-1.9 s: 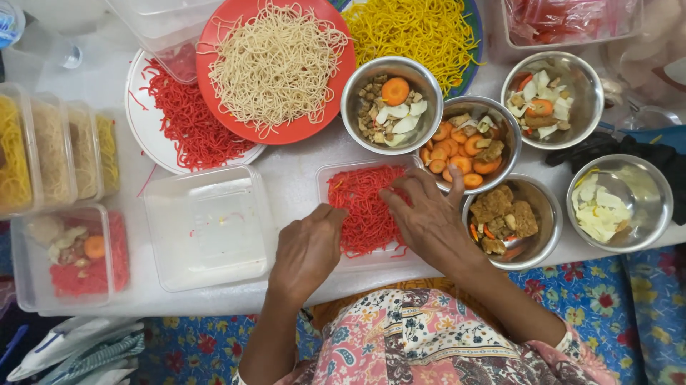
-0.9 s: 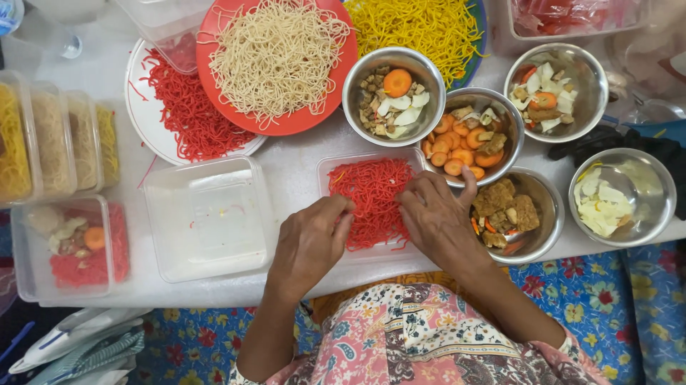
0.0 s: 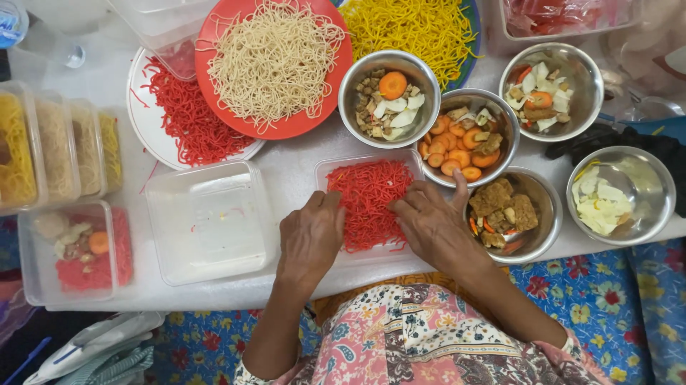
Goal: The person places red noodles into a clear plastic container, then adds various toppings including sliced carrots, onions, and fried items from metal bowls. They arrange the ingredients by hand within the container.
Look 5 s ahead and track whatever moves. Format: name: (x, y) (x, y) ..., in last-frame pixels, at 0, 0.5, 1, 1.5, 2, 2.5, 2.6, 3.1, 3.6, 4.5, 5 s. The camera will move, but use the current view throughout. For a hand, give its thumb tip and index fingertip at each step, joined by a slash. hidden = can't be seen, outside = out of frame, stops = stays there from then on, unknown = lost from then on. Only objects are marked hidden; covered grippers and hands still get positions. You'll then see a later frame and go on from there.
left hand: (340, 211)/(336, 207) (347, 221)/(360, 214) (357, 365)/(371, 345) (441, 342)/(438, 322) unknown
right hand: (400, 219)/(397, 213) (412, 202)/(404, 201) (403, 202)/(400, 201) (404, 203)/(401, 200) (404, 203)/(401, 200) (414, 204)/(414, 202) (415, 204)/(415, 202) (411, 224)/(408, 209) (415, 211)/(415, 202) (399, 235)/(402, 230) (407, 219)/(396, 215)

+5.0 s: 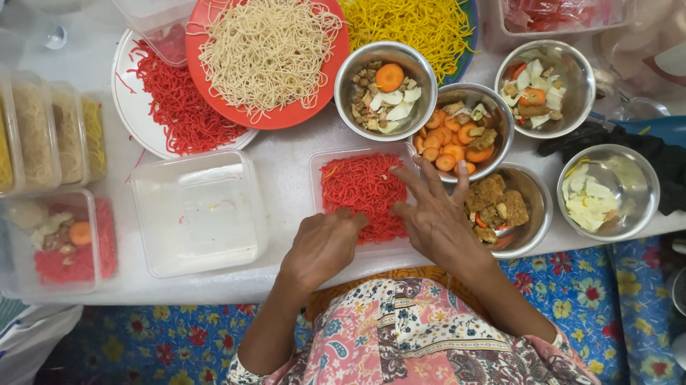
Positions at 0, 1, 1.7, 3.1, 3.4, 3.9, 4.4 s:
left hand: (352, 230)/(362, 230) (337, 210)/(345, 205) (333, 201)/(354, 187) (339, 209)/(354, 198) (333, 220)/(349, 214) (329, 203)/(347, 191) (325, 218)/(338, 214)
right hand: (404, 214)/(394, 210) (394, 205)/(386, 187) (396, 206)/(399, 193) (410, 203)/(395, 180) stops

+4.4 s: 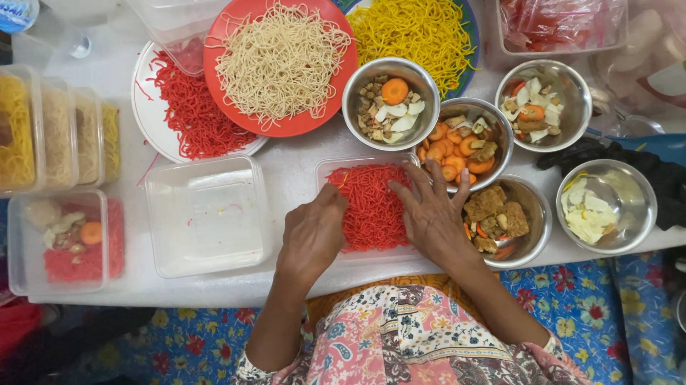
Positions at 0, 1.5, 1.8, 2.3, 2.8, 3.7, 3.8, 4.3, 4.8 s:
left hand: (330, 221)/(343, 217) (352, 190)/(364, 179) (348, 187)/(361, 177) (362, 208)/(372, 202) (354, 211)/(364, 210) (358, 218)/(366, 212) (352, 209)/(361, 199) (339, 208)/(354, 207) (337, 215)/(351, 205)
right hand: (412, 210)/(394, 186) (413, 216)/(395, 197) (415, 219)/(396, 197) (416, 219)/(398, 203) (411, 214)/(401, 205) (391, 214)/(380, 193) (390, 208)/(380, 189) (386, 195)/(376, 192) (383, 207)/(370, 205)

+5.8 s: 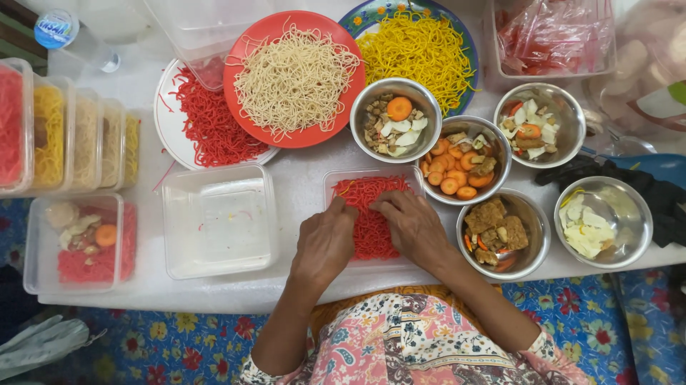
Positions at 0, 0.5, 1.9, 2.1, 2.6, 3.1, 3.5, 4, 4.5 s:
left hand: (338, 231)/(350, 228) (338, 228)/(346, 228) (332, 231)/(339, 238) (329, 228)/(339, 234) (335, 226)/(347, 218) (344, 228)/(359, 230) (337, 237)/(350, 240) (337, 240)/(351, 242) (346, 246)/(357, 250)
right hand: (389, 212)/(374, 210) (385, 225)/(383, 217) (379, 240)/(380, 232) (382, 237)/(377, 233) (389, 232)/(377, 233) (391, 236)/(378, 241) (392, 237)/(378, 241) (395, 236)/(384, 240) (399, 240)/(383, 245)

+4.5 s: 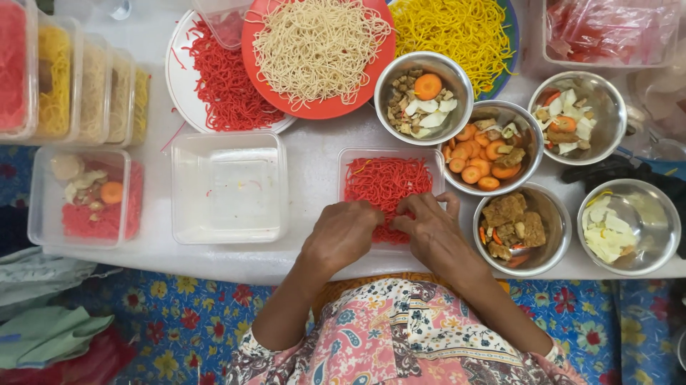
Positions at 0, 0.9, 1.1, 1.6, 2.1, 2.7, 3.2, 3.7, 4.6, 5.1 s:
left hand: (361, 226)/(371, 232) (360, 218)/(370, 222) (357, 202)/(368, 203) (357, 195)/(374, 186) (363, 204)/(378, 200) (353, 200)/(368, 200) (353, 204)/(364, 204) (377, 183)/(382, 178) (385, 103)/(393, 90) (375, 99)/(377, 88)
right hand: (415, 226)/(398, 229) (416, 221)/(404, 223) (419, 216)/(401, 206) (419, 213)/(397, 195) (418, 210)/(401, 196) (417, 208)/(411, 200) (411, 216)/(407, 202) (408, 213)/(405, 203) (441, 119)/(444, 111) (423, 81)/(422, 75)

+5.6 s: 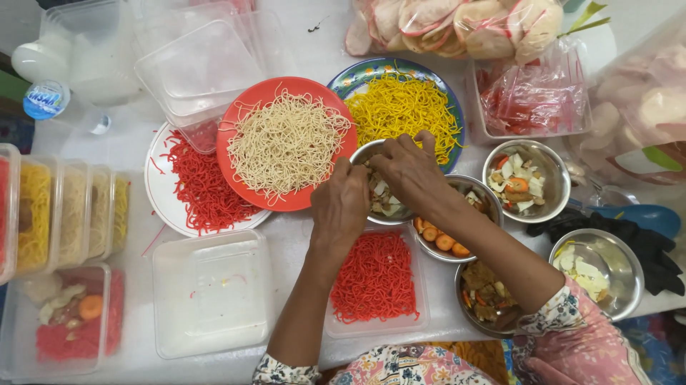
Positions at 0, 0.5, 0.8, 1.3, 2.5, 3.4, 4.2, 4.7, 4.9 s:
left hand: (362, 180)/(362, 179) (362, 176)/(365, 176) (363, 174)/(366, 172) (365, 205)/(364, 201) (359, 278)/(361, 280) (368, 204)/(365, 203) (370, 202)/(367, 199) (369, 279)/(367, 274) (373, 276)/(373, 270)
right hand: (381, 168)/(378, 166) (382, 166)/(382, 163) (381, 165)/(387, 162) (385, 172)/(392, 168) (379, 277)/(383, 271) (392, 188)/(393, 182) (391, 193)/(395, 187) (388, 288)/(392, 285) (386, 289)/(388, 285)

